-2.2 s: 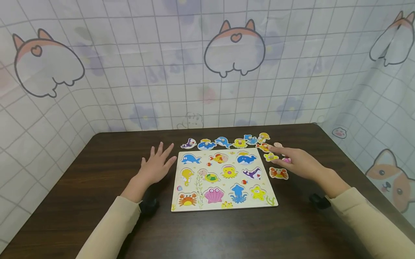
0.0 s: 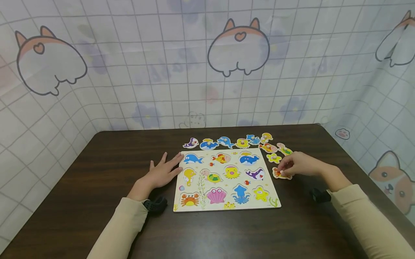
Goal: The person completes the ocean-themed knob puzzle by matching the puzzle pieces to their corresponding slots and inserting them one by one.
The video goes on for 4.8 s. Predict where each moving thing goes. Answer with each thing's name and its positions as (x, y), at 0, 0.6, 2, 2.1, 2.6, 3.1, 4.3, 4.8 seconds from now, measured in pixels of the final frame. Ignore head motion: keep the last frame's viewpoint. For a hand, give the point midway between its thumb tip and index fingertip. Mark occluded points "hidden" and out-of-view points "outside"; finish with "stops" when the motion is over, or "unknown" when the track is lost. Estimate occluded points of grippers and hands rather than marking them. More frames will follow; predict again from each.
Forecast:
orange crab puzzle piece: (282, 173) (275, 169) (236, 171) (234, 172) (219, 176) (206, 183) (190, 199) (190, 200)
right hand: (276, 171) (269, 168) (234, 170) (231, 170) (217, 176) (204, 181) (188, 196) (187, 197)

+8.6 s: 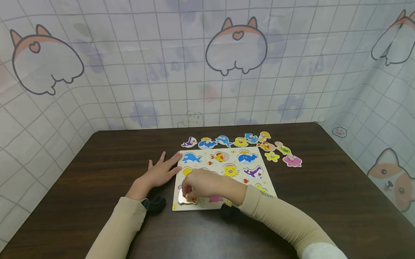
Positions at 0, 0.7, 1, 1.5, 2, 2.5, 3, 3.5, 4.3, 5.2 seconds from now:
right hand: (185, 196) (185, 197) (186, 192) (200, 175) (226, 161) (257, 149) (271, 149) (272, 153) (269, 156) (271, 156)

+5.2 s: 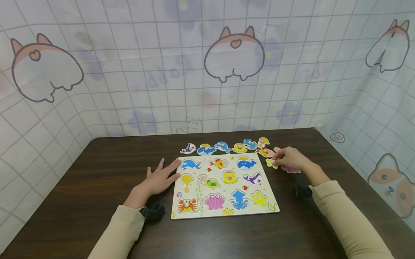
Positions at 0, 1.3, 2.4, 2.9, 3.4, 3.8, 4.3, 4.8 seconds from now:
yellow starfish puzzle piece: (272, 163) (269, 164) (264, 182) (260, 194) (259, 197) stops
right hand: (270, 161) (268, 163) (262, 180) (258, 189) (256, 193) (255, 196) (255, 196) (256, 192)

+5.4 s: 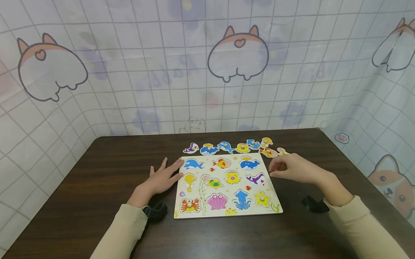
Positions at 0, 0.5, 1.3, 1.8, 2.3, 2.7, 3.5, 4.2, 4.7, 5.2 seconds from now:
pink seashell puzzle piece: (296, 167) (296, 167) (296, 168) (295, 167) (292, 166) (283, 165) (259, 171) (241, 182) (230, 191) (220, 200)
right hand: (268, 173) (280, 163) (289, 163) (288, 165) (286, 164) (278, 163) (253, 169) (237, 179) unknown

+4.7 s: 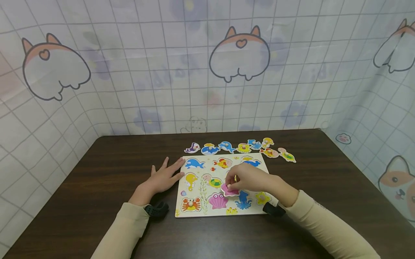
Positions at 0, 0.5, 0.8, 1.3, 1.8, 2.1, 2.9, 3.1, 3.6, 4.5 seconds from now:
pink seashell puzzle piece: (231, 190) (221, 199) (218, 202) stops

